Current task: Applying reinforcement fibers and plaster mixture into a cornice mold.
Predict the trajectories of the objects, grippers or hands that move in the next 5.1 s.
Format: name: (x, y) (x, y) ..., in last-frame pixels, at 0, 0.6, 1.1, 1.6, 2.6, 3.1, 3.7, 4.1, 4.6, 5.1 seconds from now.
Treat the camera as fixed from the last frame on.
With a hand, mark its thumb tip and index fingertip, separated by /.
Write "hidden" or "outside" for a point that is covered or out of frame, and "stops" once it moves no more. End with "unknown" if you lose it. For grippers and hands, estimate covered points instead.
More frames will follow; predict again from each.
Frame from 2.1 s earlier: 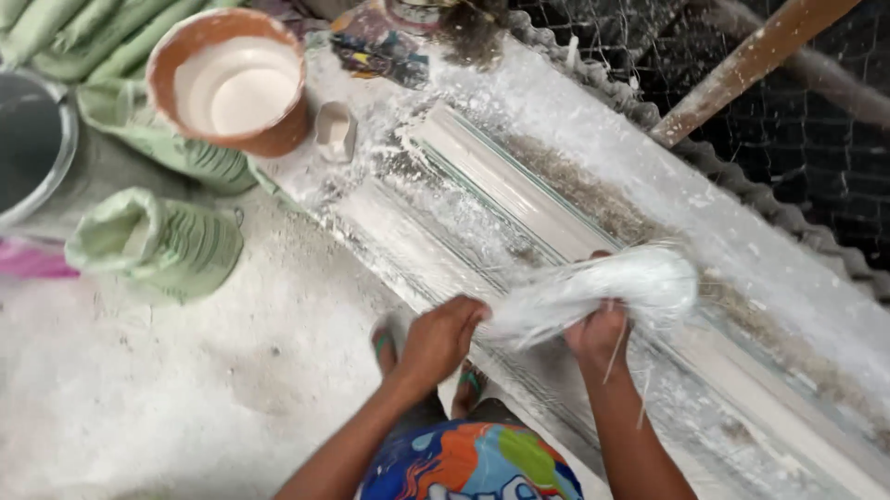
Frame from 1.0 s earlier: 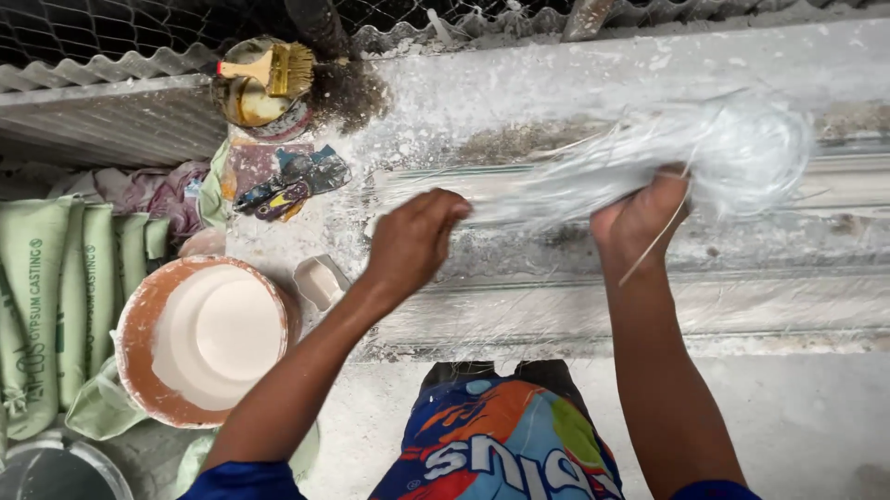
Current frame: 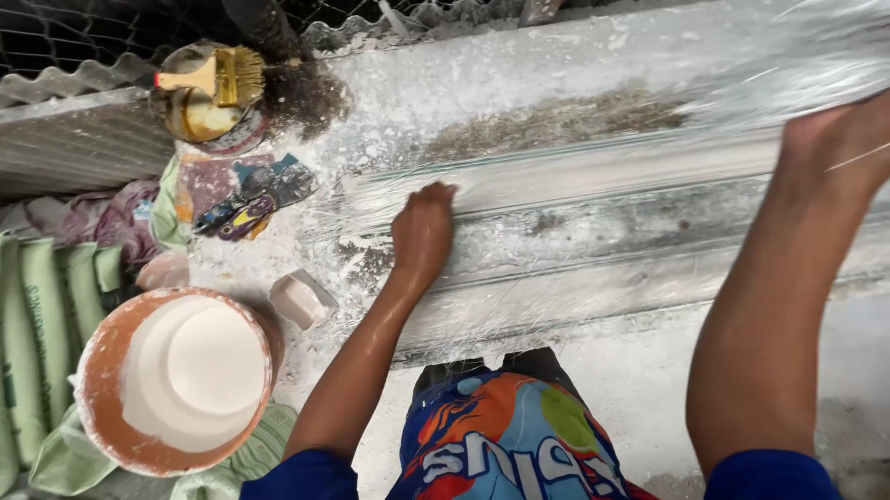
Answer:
bundle of white reinforcement fibers: (820, 62) (876, 81) outside (842, 123) outside outside outside outside outside outside
left hand: (445, 204)/(436, 207) (495, 200)/(495, 205) (637, 200)/(654, 196) (715, 191)/(695, 162) (621, 179)/(599, 182) (694, 180)/(683, 183) (800, 158)/(804, 157) outside outside (816, 158)/(784, 156)
right hand: (882, 98)/(865, 55) outside outside/(861, 61) (832, 145)/(850, 154) outside outside outside outside outside outside

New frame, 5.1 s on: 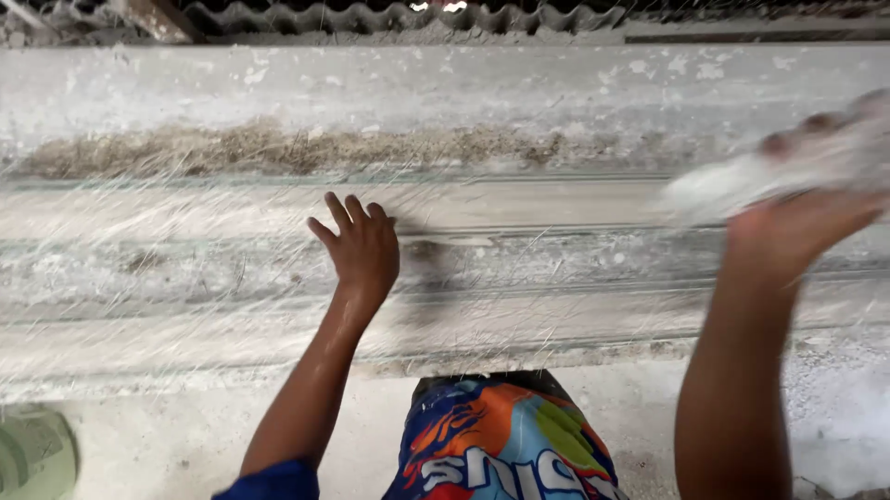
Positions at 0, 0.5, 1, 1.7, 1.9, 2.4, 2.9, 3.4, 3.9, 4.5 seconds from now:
bundle of white reinforcement fibers: (793, 167) (842, 172) outside outside outside outside outside outside outside outside
left hand: (401, 223)/(381, 216) (490, 218)/(480, 224) (600, 211)/(589, 205) (491, 213)/(483, 216) (470, 217)/(459, 215) (404, 220)/(382, 217) (629, 231)/(632, 232) (791, 239)/(768, 250) (619, 212)/(609, 203) (795, 202)/(770, 214)
right hand: (884, 169)/(839, 126) outside (859, 222)/(876, 197) outside outside outside outside outside outside outside

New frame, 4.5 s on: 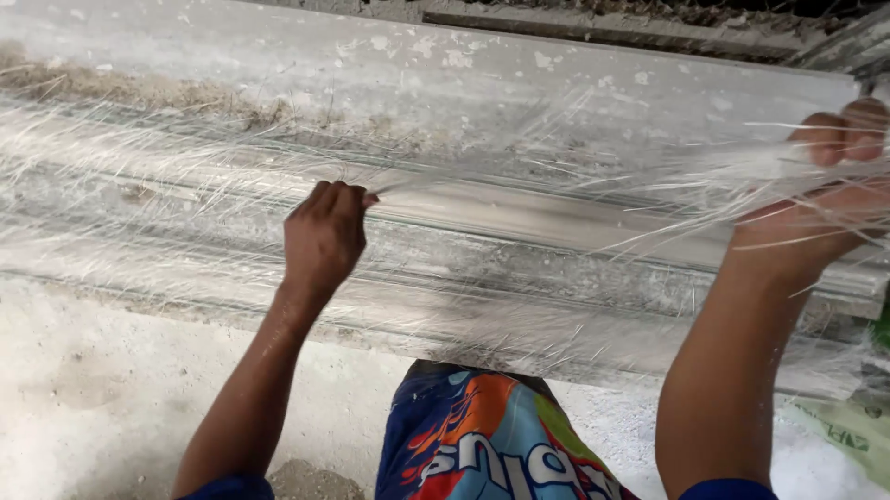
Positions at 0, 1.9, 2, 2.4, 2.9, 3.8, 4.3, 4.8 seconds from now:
bundle of white reinforcement fibers: (807, 174) (887, 261) (874, 263) (742, 270) outside (878, 310) outside outside
left hand: (372, 194)/(365, 204) (418, 201)/(415, 204) (405, 199)/(402, 202) (588, 281)/(595, 274) (468, 211)/(448, 185) (697, 292)/(701, 275) (595, 249)/(577, 233) (607, 254)/(579, 246)
right hand: outside/(872, 149) outside outside (867, 271)/(888, 188) outside outside outside outside

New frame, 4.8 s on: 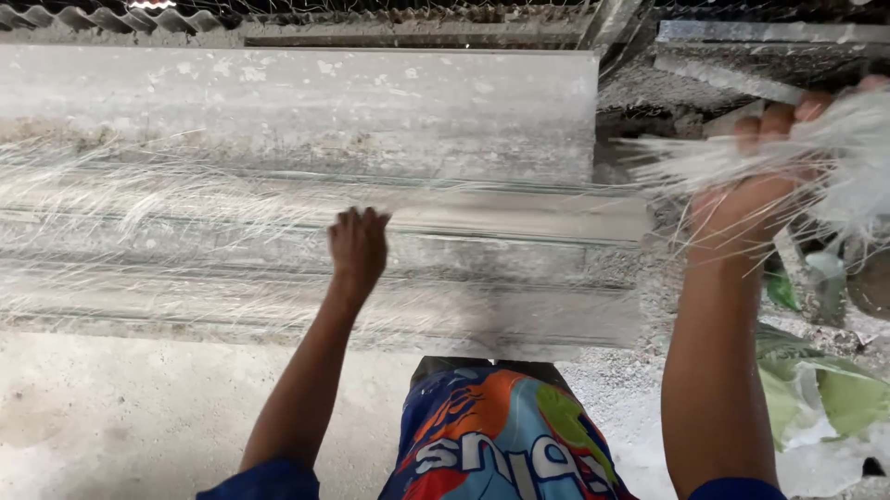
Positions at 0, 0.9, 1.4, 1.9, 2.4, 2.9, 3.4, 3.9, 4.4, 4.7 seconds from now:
bundle of white reinforcement fibers: (793, 156) (729, 230) (848, 167) (751, 220) (842, 238) outside (873, 273) outside outside outside
left hand: (390, 221)/(368, 217) (576, 231)/(566, 204) (524, 213)/(513, 220) (628, 241)/(609, 262) (574, 227)/(547, 203) (605, 215)/(594, 219) (716, 259)/(700, 273) (612, 227)/(595, 208) (616, 223)/(601, 223) (571, 216)/(557, 213)
right hand: (830, 142)/(863, 85) (765, 214)/(728, 153) outside (800, 206)/(781, 141) (872, 191)/(889, 178) outside outside outside outside outside

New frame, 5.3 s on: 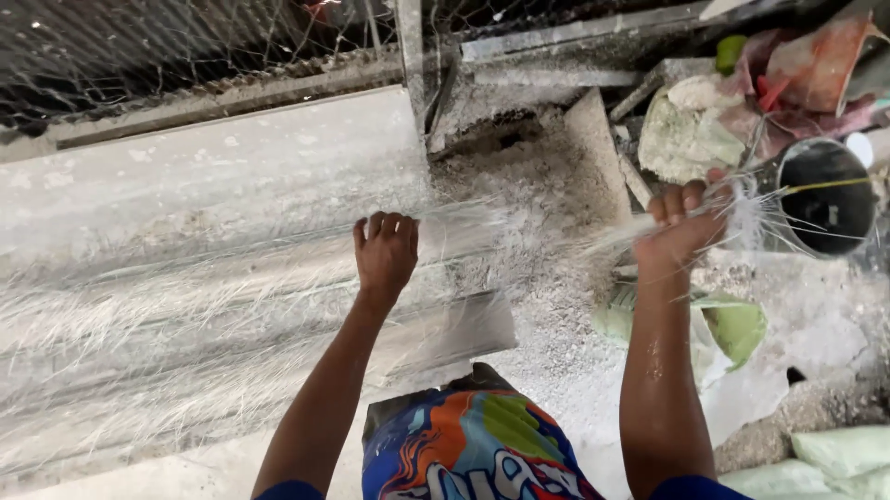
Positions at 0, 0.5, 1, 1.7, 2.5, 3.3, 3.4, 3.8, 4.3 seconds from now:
bundle of white reinforcement fibers: (702, 211) (508, 190) (502, 166) (65, 239) outside outside outside outside outside
left hand: (410, 224)/(403, 222) (375, 273)/(380, 268) (198, 284)/(190, 278) outside outside outside outside outside outside
right hand: (731, 182)/(720, 176) (518, 162)/(499, 146) (526, 145)/(505, 130) (38, 208)/(31, 178) outside outside outside outside outside

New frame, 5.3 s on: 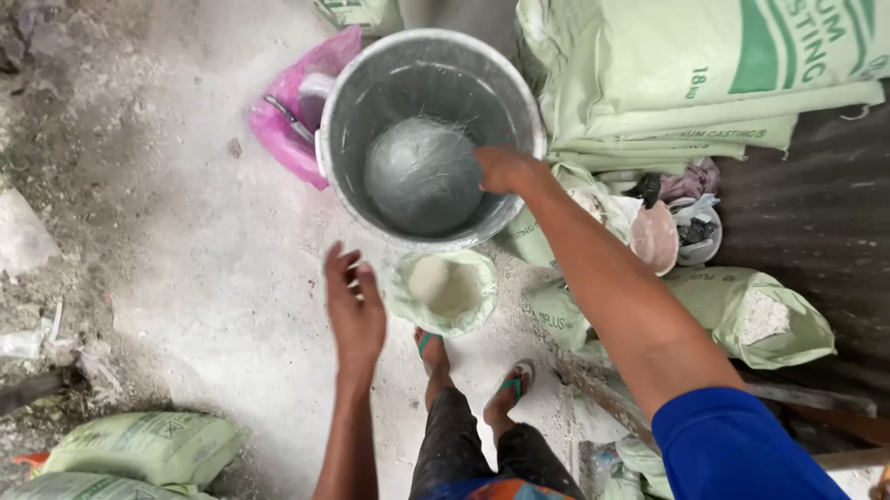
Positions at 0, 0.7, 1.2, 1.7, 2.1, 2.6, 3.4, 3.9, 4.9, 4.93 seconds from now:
small white plastic scoop: outside outside outside outside outside outside outside outside (721, 477) (725, 479)
left hand: (369, 269)/(341, 244) (598, 288)/(611, 244) outside outside outside outside outside outside (711, 472)/(704, 445) (715, 474)/(707, 446)
right hand: (473, 184)/(468, 150) (710, 321)/(664, 265) outside outside outside outside outside outside outside outside

